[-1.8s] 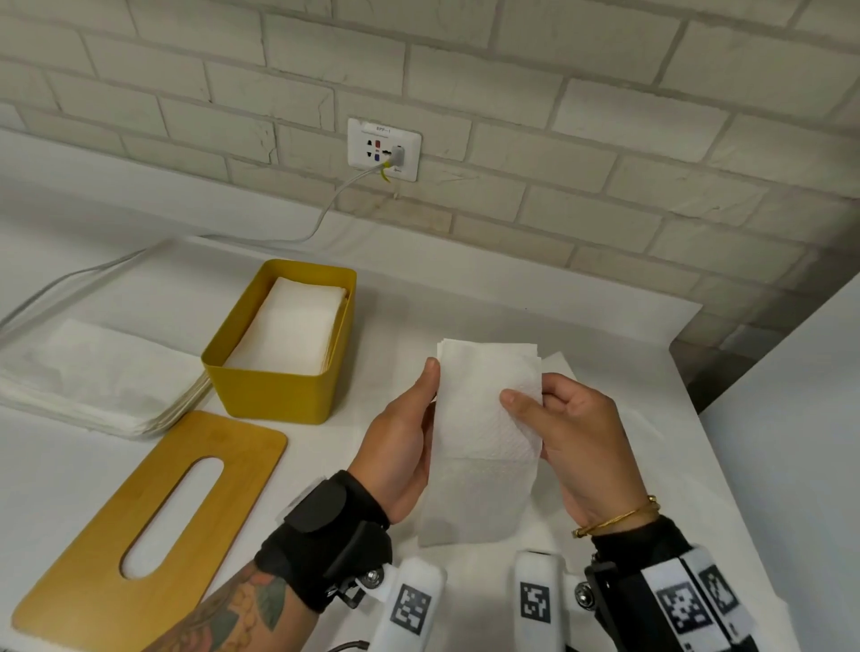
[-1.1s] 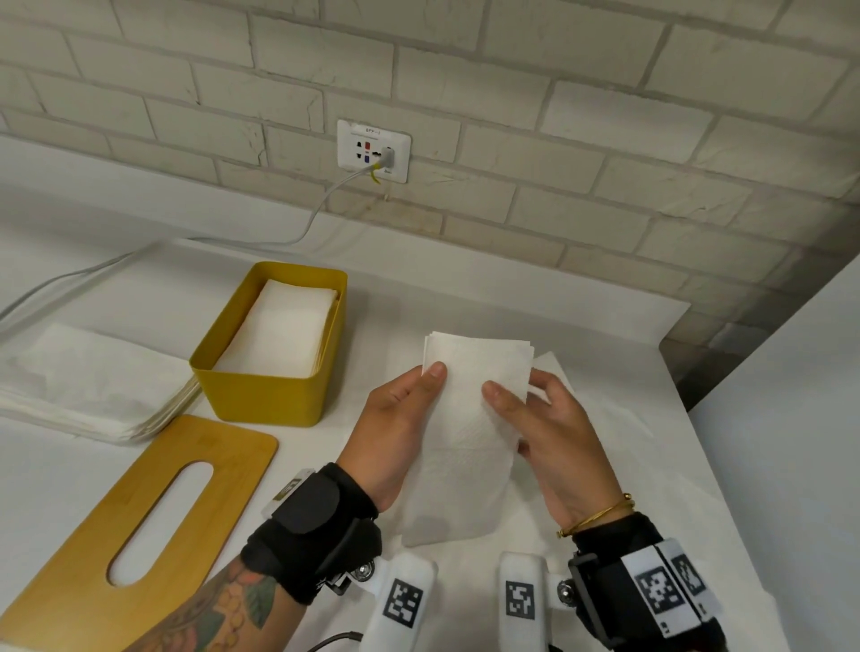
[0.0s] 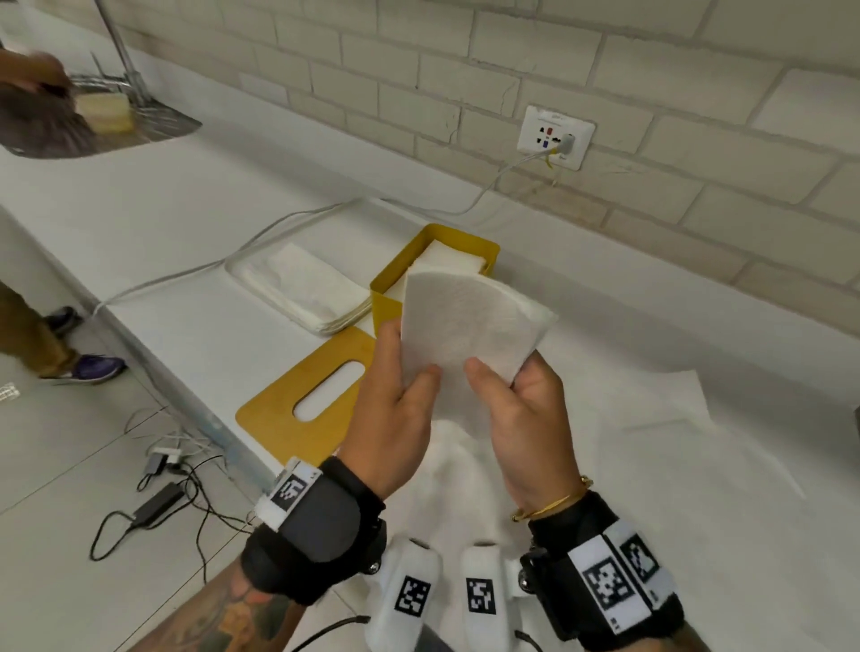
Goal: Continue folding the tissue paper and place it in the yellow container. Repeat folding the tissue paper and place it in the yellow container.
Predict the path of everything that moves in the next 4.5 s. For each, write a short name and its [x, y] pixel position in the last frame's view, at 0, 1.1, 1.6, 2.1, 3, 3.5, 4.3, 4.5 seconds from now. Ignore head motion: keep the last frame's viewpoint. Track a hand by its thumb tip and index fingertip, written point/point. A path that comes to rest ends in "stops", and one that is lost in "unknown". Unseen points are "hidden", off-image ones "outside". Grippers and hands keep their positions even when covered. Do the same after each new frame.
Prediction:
stack of folded white tissues: [464, 343] [483, 314] [448, 252] [432, 275] [429, 261] [420, 288] [430, 286] [430, 286]
left hand: [434, 369]/[437, 327] [409, 350]/[423, 317] [399, 263]/[409, 272] [396, 286]/[371, 293] [381, 274]/[371, 293] [378, 277]/[371, 296] [388, 261]/[391, 258] [435, 299]/[443, 295]
right hand: [471, 365]/[463, 339] [478, 321]/[478, 314] [478, 231]/[484, 220] [457, 261]/[474, 244] [378, 284]/[393, 320] [420, 237]/[429, 244] [507, 282]/[498, 270] [585, 388]/[581, 376]

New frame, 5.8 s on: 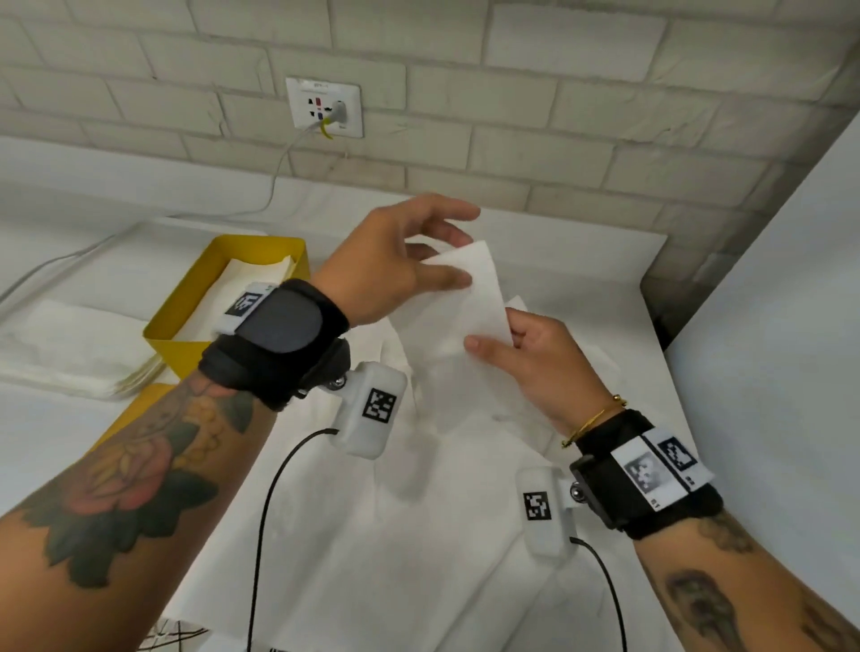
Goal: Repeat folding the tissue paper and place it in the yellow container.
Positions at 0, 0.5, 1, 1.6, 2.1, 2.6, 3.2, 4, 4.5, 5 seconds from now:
folded white tissue: [450, 329] [422, 400] [360, 434] [358, 447] [365, 438] [388, 395] [382, 389] [374, 382] [427, 415] [424, 413]
white tissue sheet: hidden hidden [497, 517] [512, 438] [505, 409] [475, 396] [424, 414] [513, 344] [427, 415] [424, 413]
left hand: [466, 277]/[472, 217] [410, 351]/[436, 358] [349, 388]/[370, 387] [349, 398]/[370, 398] [354, 386]/[374, 387] [380, 354]/[399, 356] [365, 340]/[419, 350] [325, 313]/[362, 321] [377, 339]/[425, 349] [384, 344]/[430, 353]
right hand: [469, 341]/[465, 321] [444, 408]/[437, 394] [554, 480]/[557, 474] [548, 367]/[556, 358] [538, 354]/[541, 340] [510, 357]/[507, 324] [436, 337]/[442, 349] [560, 265]/[531, 279] [456, 316]/[438, 320] [444, 305]/[448, 345]

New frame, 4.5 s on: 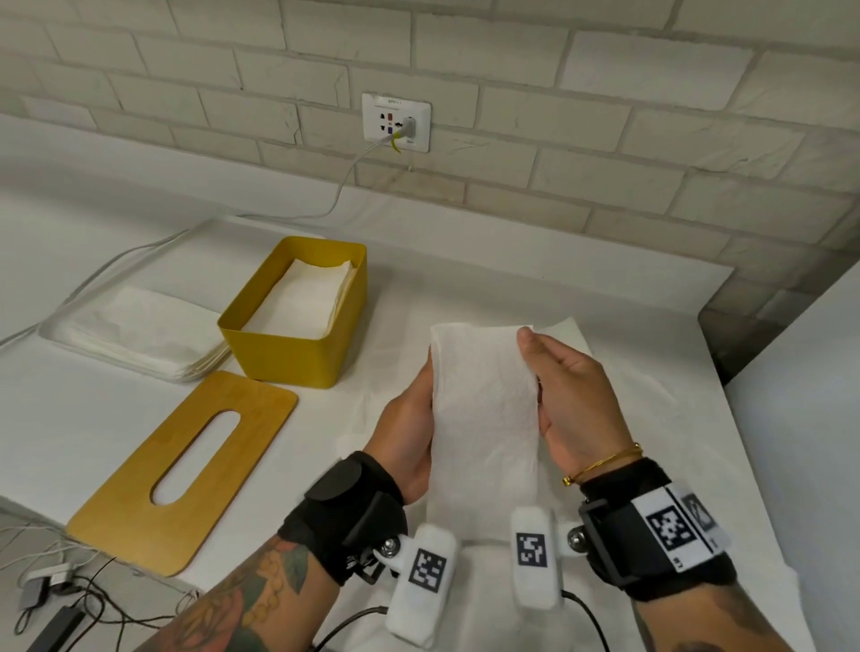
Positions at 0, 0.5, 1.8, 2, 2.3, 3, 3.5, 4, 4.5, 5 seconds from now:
folded white tissue: [484, 428] [482, 426] [462, 392] [454, 396] [462, 403] [424, 376] [420, 413] [420, 404] [501, 389] [490, 385]
white tissue sheet: [484, 428] [482, 426] [462, 392] [454, 396] [462, 403] [424, 376] [420, 413] [420, 404] hidden hidden
white tissue sheet: hidden hidden hidden hidden hidden [518, 556] [541, 493] [594, 400] [581, 401] [549, 428]
left hand: [442, 348]/[485, 362] [448, 353]/[491, 366] [434, 324]/[468, 339] [426, 330]/[460, 342] [436, 343]/[470, 353] [396, 307]/[430, 315] [395, 344]/[421, 350] [392, 333]/[417, 340] [497, 322]/[524, 334] [535, 406]/[530, 378]
right hand: [522, 331]/[501, 334] [514, 320]/[507, 360] [497, 367]/[491, 360] [516, 340]/[489, 359] [516, 308]/[492, 330] [496, 508]/[497, 497] [583, 454]/[614, 489] [659, 340]/[662, 336] [558, 316]/[564, 323] [537, 302]/[546, 307]

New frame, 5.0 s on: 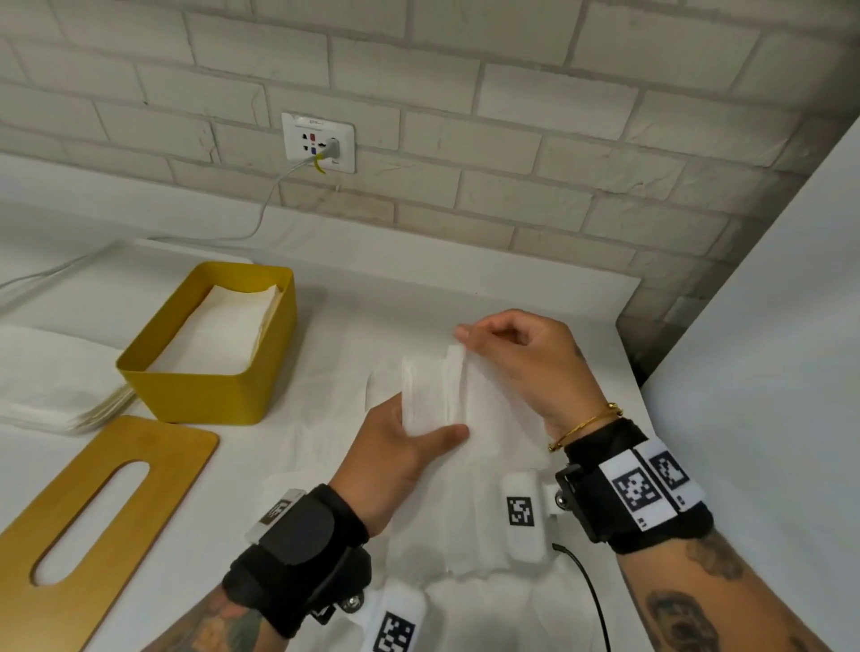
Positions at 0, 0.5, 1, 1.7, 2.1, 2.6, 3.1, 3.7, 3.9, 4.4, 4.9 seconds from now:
folded white tissue: [419, 410] [408, 401] [403, 401] [421, 423] [411, 420] [431, 434] [414, 411] [361, 395] [307, 376] [208, 400] [253, 384]
white tissue sheet: [477, 450] [474, 443] [475, 391] [439, 436] [423, 437] [433, 435] [415, 411] [363, 394] [310, 375] [214, 399] [258, 384]
left hand: [464, 428]/[458, 400] [447, 426]/[447, 401] [388, 357]/[423, 366] [412, 371]/[435, 378] [372, 352]/[409, 362] [366, 341]/[417, 356] [378, 337]/[412, 353] [328, 313]/[364, 326] [277, 395]/[282, 359] [193, 454]/[190, 412] [218, 436]/[218, 402]
right hand: [460, 326]/[470, 329] [498, 380]/[496, 383] [506, 372]/[493, 369] [452, 384]/[454, 377] [452, 407]/[450, 404] [457, 380]/[449, 381] [427, 431]/[437, 405] [375, 385]/[376, 352] [330, 378]/[315, 355] [244, 414]/[222, 391] [277, 380]/[261, 368]

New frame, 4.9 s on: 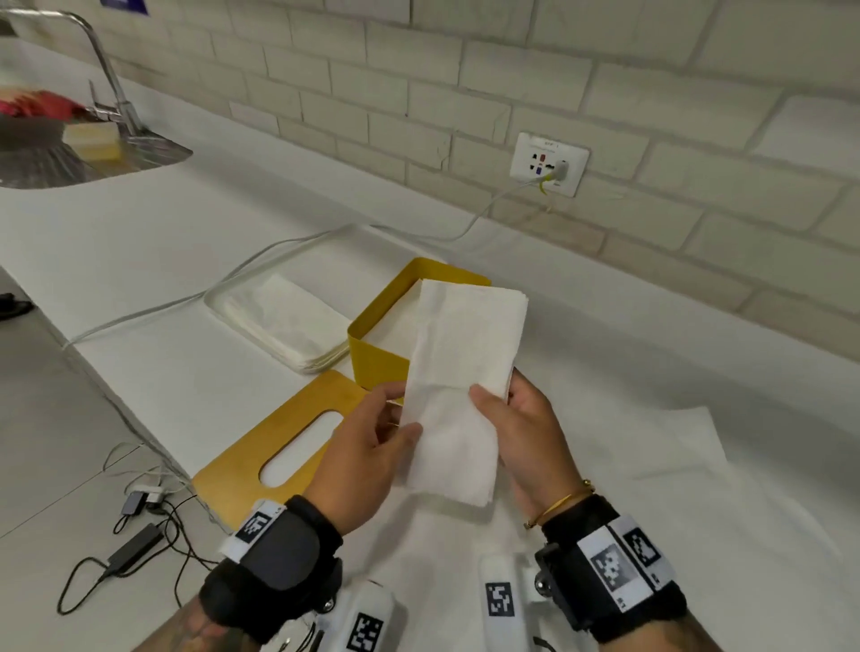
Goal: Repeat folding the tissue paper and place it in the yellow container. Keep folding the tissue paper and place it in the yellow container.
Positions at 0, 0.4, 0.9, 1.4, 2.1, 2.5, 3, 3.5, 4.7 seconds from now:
folded white tissue: [461, 387] [452, 299] [422, 305] [413, 314] [407, 317] [409, 316] [423, 319] stops
white tissue sheet: [461, 387] [452, 300] [423, 307] hidden hidden hidden hidden hidden hidden
left hand: [415, 421]/[424, 392] [391, 352]/[382, 311] [369, 322]/[387, 322] [373, 323]/[364, 346] [434, 379]/[402, 375] [437, 375]/[406, 374] [430, 364]/[423, 349] [582, 642]/[596, 562] [557, 557]/[584, 499]
right hand: [474, 387]/[462, 371] [481, 292]/[469, 288] [450, 295]/[461, 279] [444, 318]/[459, 278] [439, 308]/[447, 313] [423, 317]/[434, 333] [496, 283]/[501, 281] outside/[755, 610] outside

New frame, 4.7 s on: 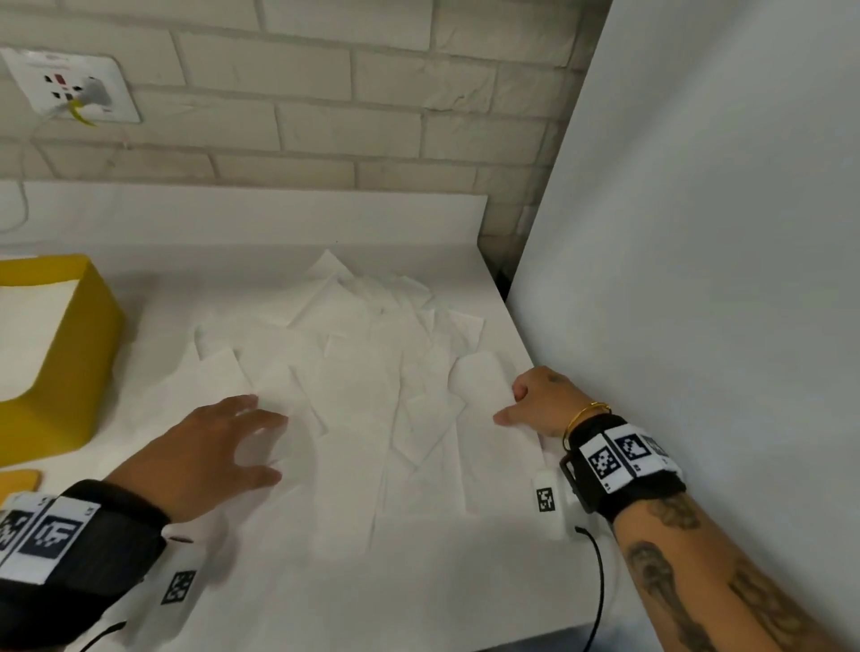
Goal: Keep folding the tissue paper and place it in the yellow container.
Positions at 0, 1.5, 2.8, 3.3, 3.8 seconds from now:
folded white tissue: [490, 423] [307, 401] [229, 379] [261, 388] hidden
white tissue sheet: hidden hidden [403, 259] [384, 307] [325, 407]
left hand: [287, 467]/[293, 406] [277, 343]/[305, 343] [199, 330]/[219, 321] [232, 334]/[263, 334] [244, 387]/[252, 380]
right hand: [495, 415]/[522, 409] [317, 418]/[312, 399] [415, 194]/[421, 186] [410, 178]/[411, 174] [361, 309]/[358, 300]

